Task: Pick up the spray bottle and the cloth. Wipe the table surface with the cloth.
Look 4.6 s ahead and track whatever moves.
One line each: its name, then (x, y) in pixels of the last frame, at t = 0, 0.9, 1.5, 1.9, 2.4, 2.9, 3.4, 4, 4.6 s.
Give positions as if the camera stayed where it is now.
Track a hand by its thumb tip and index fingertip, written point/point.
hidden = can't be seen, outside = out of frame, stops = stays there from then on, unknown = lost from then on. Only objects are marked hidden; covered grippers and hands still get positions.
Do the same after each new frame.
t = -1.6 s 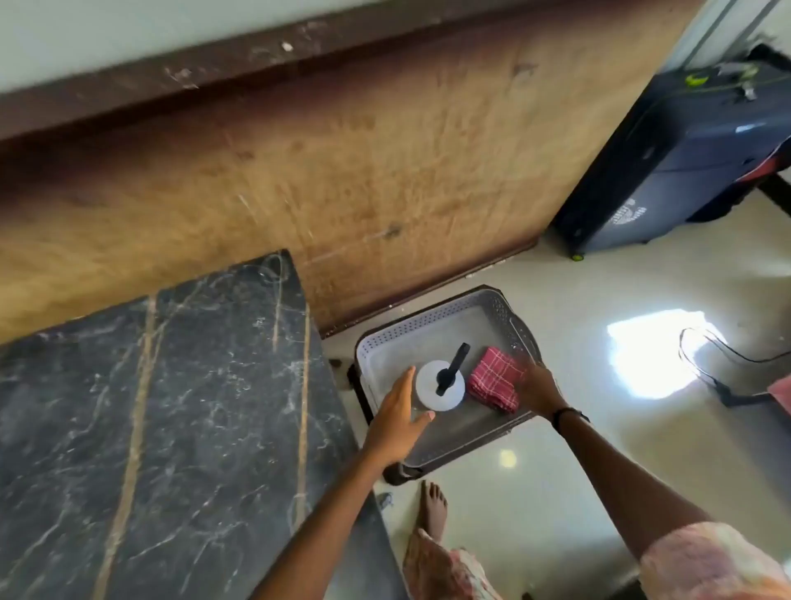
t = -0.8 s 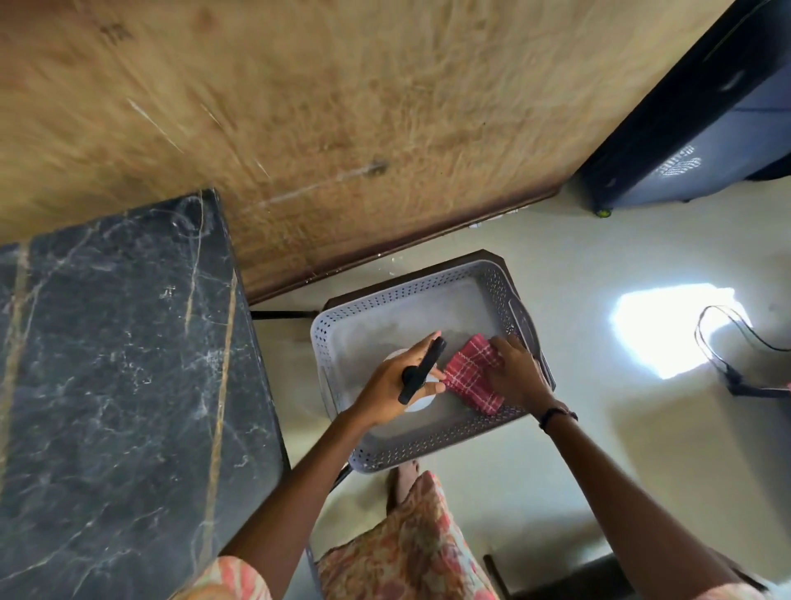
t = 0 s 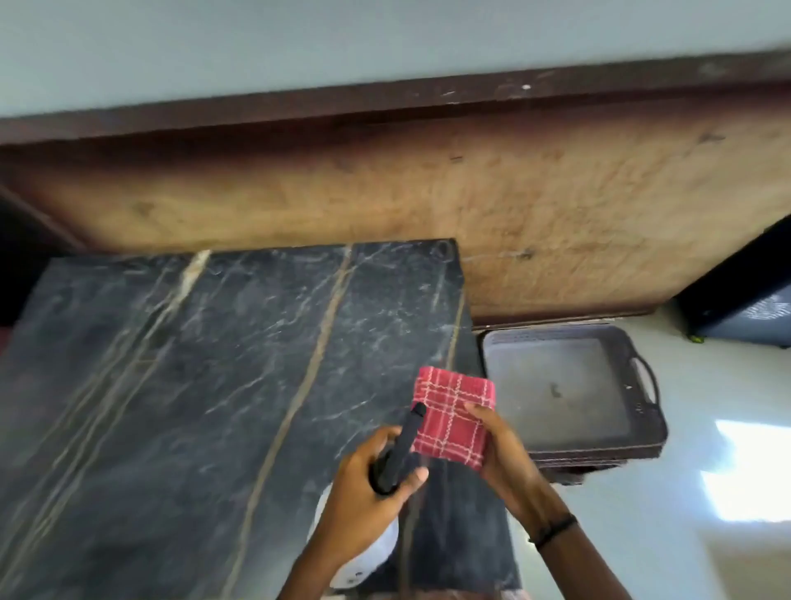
white spray bottle with black trigger: (368, 512) outside outside outside outside outside outside outside outside
red checked cloth: (451, 416) (202, 532) (193, 544) (115, 522) (15, 532) outside (17, 506) (8, 445) outside
left hand: (430, 473)/(420, 443) outside outside outside outside outside outside outside outside
right hand: (464, 406)/(450, 397) (193, 511)/(195, 502) (188, 516)/(185, 515) (118, 495)/(114, 503) (22, 499)/(6, 512) outside outside outside outside

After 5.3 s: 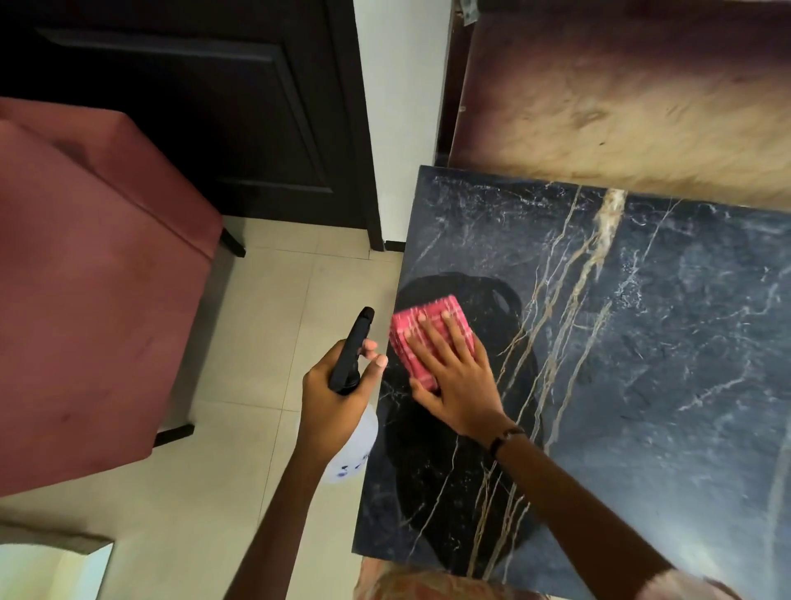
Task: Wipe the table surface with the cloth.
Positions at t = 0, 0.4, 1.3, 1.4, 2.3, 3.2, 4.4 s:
white spray bottle with black trigger: (349, 411) (350, 370) (367, 292) (367, 290) (400, 302) (517, 315) (551, 378)
red checked cloth: (431, 338) (464, 254) (503, 225) (499, 197) (508, 228) (591, 198) (585, 290)
left hand: (382, 358)/(377, 350) (385, 321)/(380, 313) (405, 244)/(401, 235) (400, 242)/(396, 233) (434, 257)/(431, 246) (560, 266)/(546, 257) (579, 329)/(570, 318)
right hand: (412, 379)/(417, 333) (433, 280)/(449, 244) (477, 250)/(491, 214) (469, 217)/(488, 184) (487, 259)/(494, 222) (552, 223)/(575, 184) (570, 330)/(568, 286)

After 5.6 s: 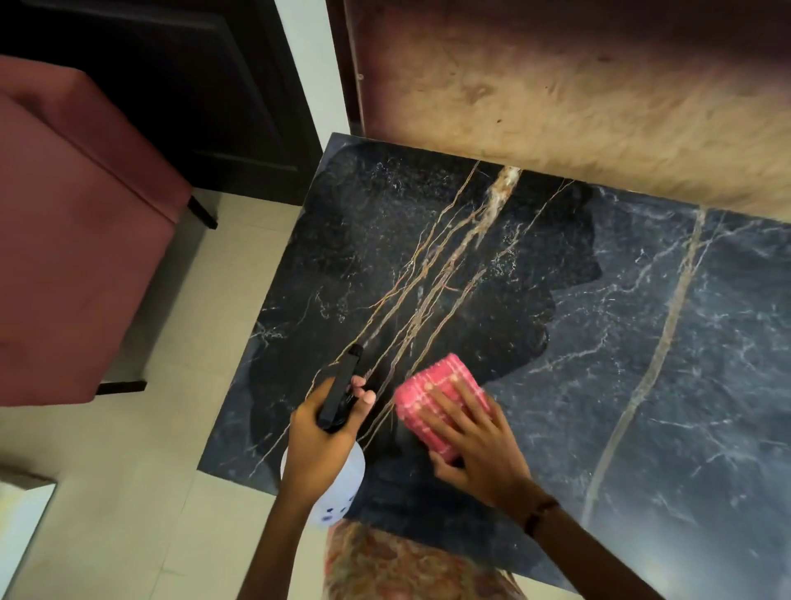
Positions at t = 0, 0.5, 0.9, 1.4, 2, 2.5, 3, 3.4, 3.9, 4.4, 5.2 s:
white spray bottle with black trigger: (328, 450) (307, 496) (249, 563) outside outside (306, 597) (446, 593) (515, 571) (533, 536) (524, 488) (517, 371)
red checked cloth: (441, 405) (407, 448) (380, 436) (342, 443) (355, 475) (469, 486) (535, 492) (647, 476) (662, 429) (653, 401) (583, 290)
left hand: (370, 398)/(366, 385) (343, 439)/(341, 423) (295, 504)/(293, 480) (241, 554)/(245, 533) (252, 548)/(252, 531) (366, 548)/(367, 519) (504, 539)/(498, 515) (564, 517)/(555, 495) (574, 477)/(577, 466) (562, 434)/(569, 424) (560, 334)/(564, 322)
right hand: (430, 454)/(421, 403) (401, 505)/(389, 457) (357, 482)/(363, 430) (315, 490)/(327, 437) (334, 524)/(341, 468) (444, 531)/(453, 474) (515, 544)/(515, 484) (620, 514)/(626, 461) (635, 467)/(641, 415) (631, 442)/(633, 390) (554, 321)/(564, 281)

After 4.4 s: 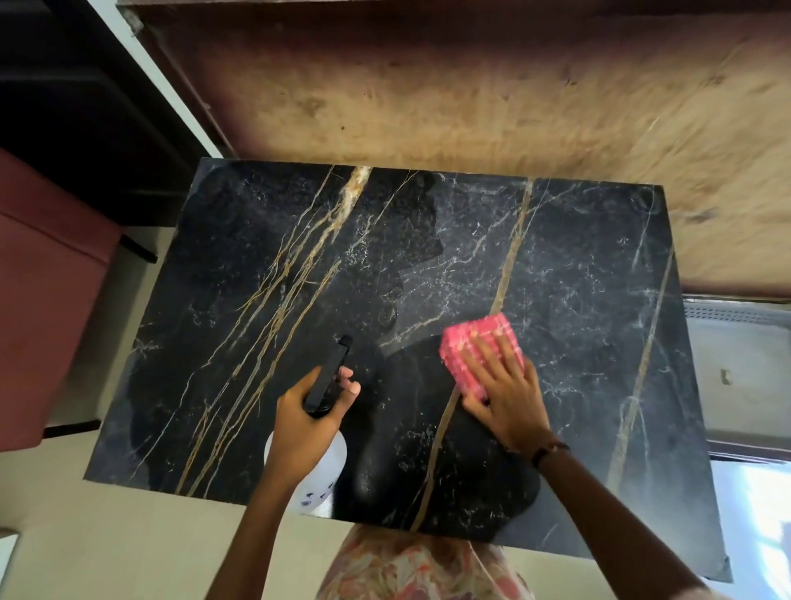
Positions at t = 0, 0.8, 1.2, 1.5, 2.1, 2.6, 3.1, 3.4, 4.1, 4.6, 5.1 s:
white spray bottle with black trigger: (311, 437) (320, 341) (326, 298) (326, 282) (330, 281) (380, 292) (448, 304) (473, 310) (485, 373) (496, 425) (494, 478)
red checked cloth: (481, 354) (421, 266) (481, 244) (430, 254) (448, 220) (497, 198) (590, 188) (622, 262) (637, 307) (623, 388) (566, 464)
left hand: (356, 388)/(353, 378) (364, 304)/(362, 294) (367, 261)/(366, 255) (365, 245)/(363, 239) (371, 246)/(369, 240) (419, 259)/(417, 250) (482, 270)/(481, 260) (505, 273)/(503, 265) (516, 329)/(513, 322) (526, 376)/(520, 365) (526, 425)/(521, 414)
right hand: (463, 392)/(468, 347) (397, 297)/(406, 260) (457, 272)/(471, 238) (415, 289)/(418, 253) (434, 253)/(439, 218) (475, 229)/(486, 194) (551, 213)/(577, 180) (599, 295)/(606, 258) (607, 337)/(617, 299) (609, 433)/(605, 382) (564, 520)/(547, 467)

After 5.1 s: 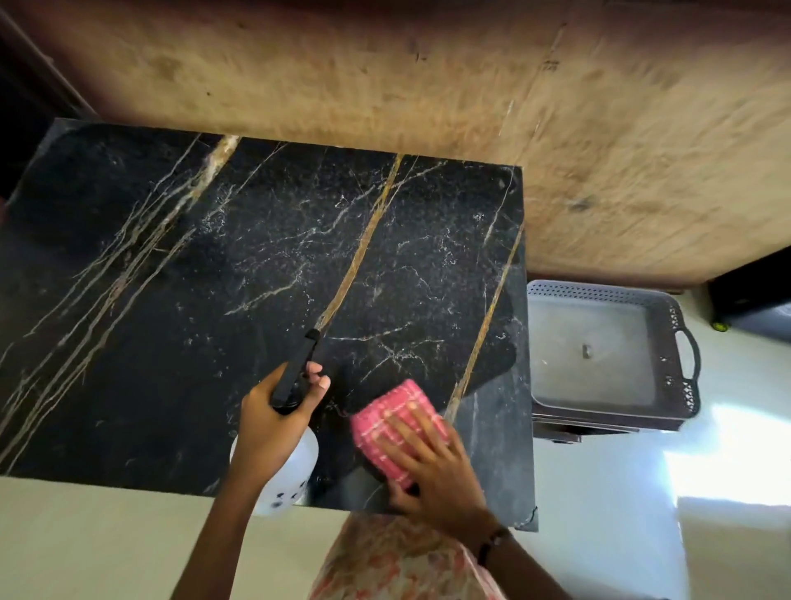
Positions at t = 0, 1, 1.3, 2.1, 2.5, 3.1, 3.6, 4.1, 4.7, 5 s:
white spray bottle with black trigger: (279, 434) (209, 593) (228, 598) (321, 586) (334, 589) (360, 529) (418, 412) (465, 295) (468, 246) (463, 238)
red checked cloth: (399, 429) (339, 458) (486, 476) (463, 479) (519, 501) (524, 467) (519, 286) (523, 260) (519, 173) (498, 165)
left hand: (324, 382)/(322, 372) (265, 521)/(264, 503) (285, 530)/(283, 511) (378, 531)/(379, 514) (390, 532)/(386, 523) (418, 482)/(418, 466) (464, 371)/(464, 362) (507, 259)/(503, 252) (504, 212)/(501, 206) (498, 210)/(494, 203)
right hand: (391, 483)/(380, 432) (318, 514)/(323, 460) (457, 515)/(473, 462) (428, 521)/(445, 471) (484, 531)/(507, 483) (496, 492)/(534, 451) (503, 304)/(525, 276) (501, 280)/(519, 249) (494, 190)/(503, 170) (495, 155)/(508, 144)

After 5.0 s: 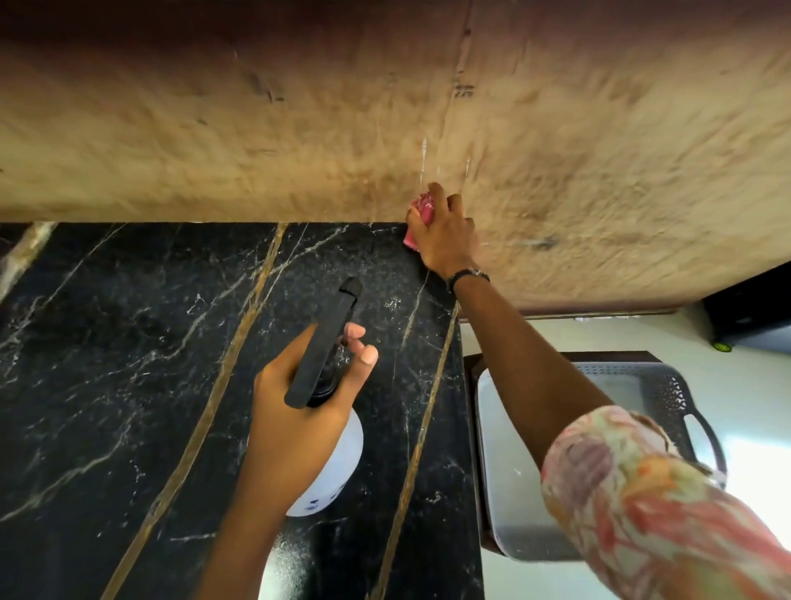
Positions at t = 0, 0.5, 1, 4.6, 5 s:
white spray bottle with black trigger: (313, 417) (272, 422) (135, 459) outside outside
red checked cloth: (420, 221) (418, 230) (405, 231) outside outside
left hand: (374, 352)/(370, 336) (331, 359)/(331, 337) (202, 383)/(209, 358) outside outside
right hand: (412, 211)/(430, 191) (414, 211)/(433, 205) (364, 223)/(379, 196) outside outside

